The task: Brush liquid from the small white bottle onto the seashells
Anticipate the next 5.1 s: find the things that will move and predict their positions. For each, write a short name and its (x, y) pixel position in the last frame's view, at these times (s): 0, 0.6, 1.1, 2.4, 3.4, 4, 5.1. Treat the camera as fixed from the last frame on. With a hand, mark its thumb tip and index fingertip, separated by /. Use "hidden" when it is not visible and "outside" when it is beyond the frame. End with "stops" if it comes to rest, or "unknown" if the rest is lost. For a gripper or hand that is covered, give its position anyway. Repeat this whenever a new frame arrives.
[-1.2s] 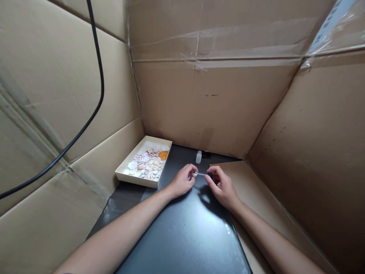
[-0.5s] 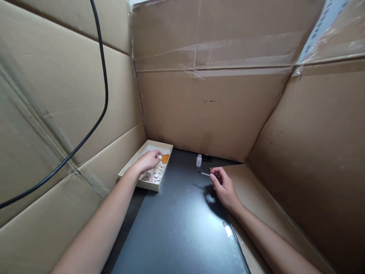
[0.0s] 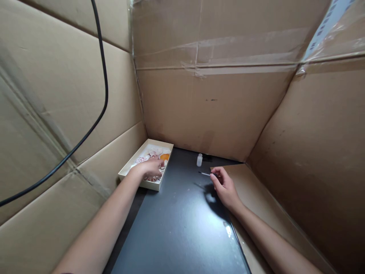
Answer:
small white bottle: (200, 160) (200, 160) (200, 160) (200, 160) (200, 168) (206, 172) (205, 174)
small brush with black cap: (209, 175) (208, 175) (209, 175) (209, 173) (219, 166) (216, 171) (214, 171)
left hand: (158, 174)/(162, 169) (155, 166)/(160, 165) (159, 170)/(161, 170) (170, 147)/(170, 152) (198, 172)/(198, 169) (203, 177)/(202, 174) (205, 179)/(203, 177)
right hand: (211, 175)/(212, 174) (211, 174)/(212, 174) (211, 174)/(212, 175) (212, 174)/(214, 172) (221, 167)/(221, 162) (217, 171)/(215, 161) (214, 174)/(211, 165)

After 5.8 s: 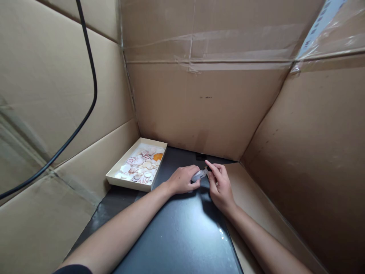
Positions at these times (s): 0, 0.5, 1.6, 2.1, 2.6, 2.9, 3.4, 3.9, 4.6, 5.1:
small white bottle: (199, 175) (199, 176) (192, 162) (194, 157) stops
small brush with black cap: (208, 172) (209, 172) (214, 169) (216, 167) (211, 171) (204, 175) stops
small white seashell: hidden hidden hidden hidden (187, 172) (190, 176) stops
left hand: (199, 180)/(198, 178) (200, 181)/(199, 177) (194, 167)/(194, 165) (194, 162)/(194, 162) (185, 177)/(189, 170) (191, 179)/(191, 175) (193, 181)/(197, 176) (192, 180)/(195, 173) (190, 181)/(194, 177) (193, 179)/(194, 176)
right hand: (210, 173)/(205, 162) (207, 175)/(206, 169) (219, 165)/(213, 166) (221, 165)/(215, 166) (213, 169)/(213, 168) (207, 173)/(209, 171) (204, 175)/(207, 174) stops

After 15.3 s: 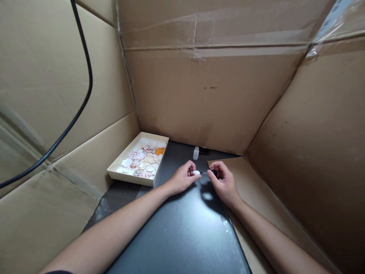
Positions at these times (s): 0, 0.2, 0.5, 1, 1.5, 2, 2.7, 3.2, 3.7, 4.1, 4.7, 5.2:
left hand: (201, 176)/(194, 173) (200, 176)/(195, 172) (200, 178)/(196, 173) (198, 177)/(198, 173) (195, 173)/(199, 168) stops

